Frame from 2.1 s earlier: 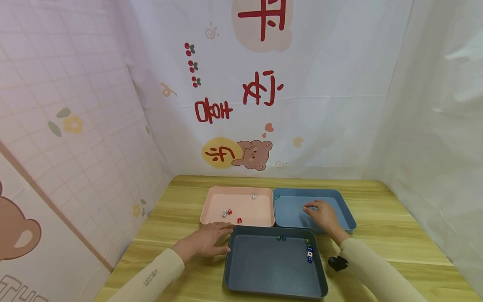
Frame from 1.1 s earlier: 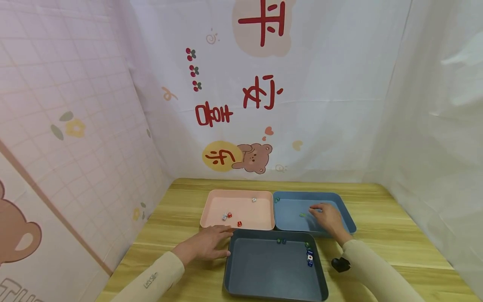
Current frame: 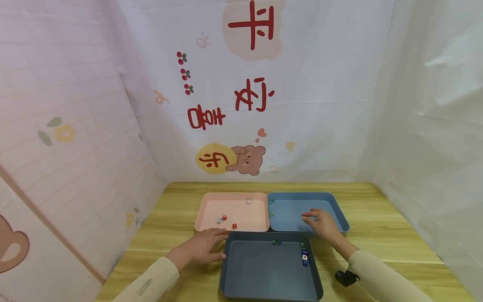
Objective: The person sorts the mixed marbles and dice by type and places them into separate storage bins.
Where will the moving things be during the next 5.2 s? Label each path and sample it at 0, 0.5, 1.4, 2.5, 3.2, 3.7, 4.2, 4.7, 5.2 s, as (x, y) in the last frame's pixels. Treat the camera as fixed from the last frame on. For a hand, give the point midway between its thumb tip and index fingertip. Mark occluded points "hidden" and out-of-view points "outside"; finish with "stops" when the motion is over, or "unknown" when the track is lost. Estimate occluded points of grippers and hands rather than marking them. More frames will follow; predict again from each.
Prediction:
green glass marble: (302, 245) (302, 245) (302, 245) hidden hidden hidden (293, 234) (301, 214) (294, 202)
right hand: (304, 219) (303, 223) (303, 240) (302, 249) (301, 248) (298, 246) (294, 235) (303, 215) (304, 205)

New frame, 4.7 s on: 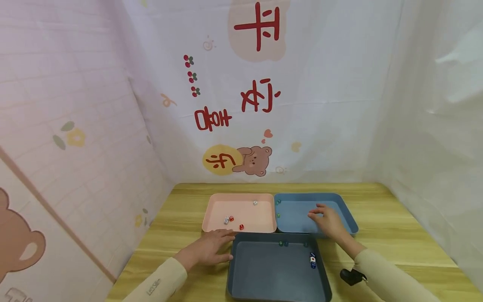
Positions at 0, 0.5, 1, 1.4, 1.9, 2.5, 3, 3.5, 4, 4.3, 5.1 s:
green glass marble: (309, 216) (301, 204) (278, 218) (278, 218) (278, 218) (278, 218) (278, 218) (278, 218) (278, 218) (278, 218) hidden
right hand: (310, 216) (312, 206) (311, 205) (312, 206) (311, 207) (311, 213) (310, 218) (309, 223) (307, 235) (307, 242) unknown

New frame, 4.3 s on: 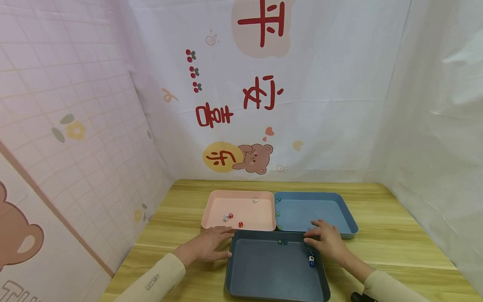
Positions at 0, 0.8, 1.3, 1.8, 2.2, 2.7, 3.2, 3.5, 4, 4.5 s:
dark green glass marble: hidden hidden hidden (299, 236) (301, 224) (305, 212) (306, 209) (306, 209) (307, 208) hidden

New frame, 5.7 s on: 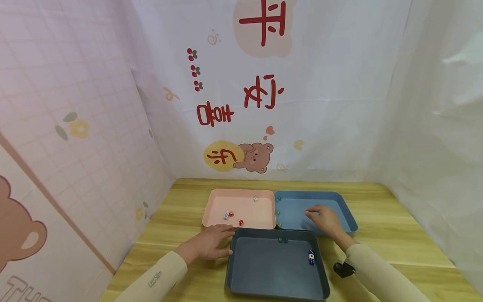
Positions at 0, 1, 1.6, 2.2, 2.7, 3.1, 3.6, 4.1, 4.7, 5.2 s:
left hand: (233, 245) (233, 245) (236, 246) (256, 243) (281, 240) (299, 243) (308, 255) (312, 261) (313, 265) (314, 268)
right hand: (308, 215) (305, 228) (313, 234) stops

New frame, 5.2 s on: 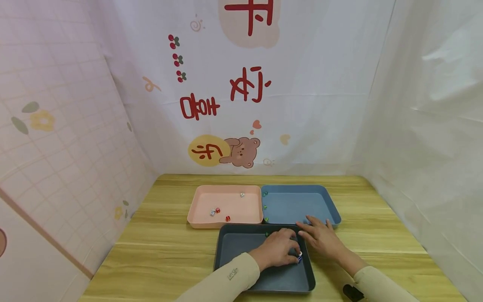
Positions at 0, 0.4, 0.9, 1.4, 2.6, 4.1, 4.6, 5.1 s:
blue die: (299, 259) (301, 262) (301, 262) (296, 255) (228, 205) (216, 222) stops
left hand: (300, 262) (301, 264) (305, 266) (298, 258) (229, 201) (256, 218) (257, 218) (273, 219)

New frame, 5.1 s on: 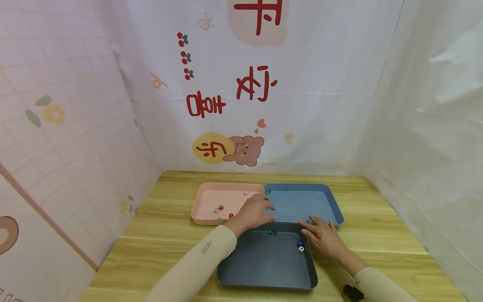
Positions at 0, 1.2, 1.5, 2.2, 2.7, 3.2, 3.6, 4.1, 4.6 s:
blue die: (300, 244) (300, 244) (300, 244) (300, 243) (301, 239) (288, 216) (265, 200) (240, 191) (236, 203)
left hand: (277, 217) (300, 241) (301, 242) (303, 244) (303, 241) (289, 220) (265, 203) (241, 195) (235, 196)

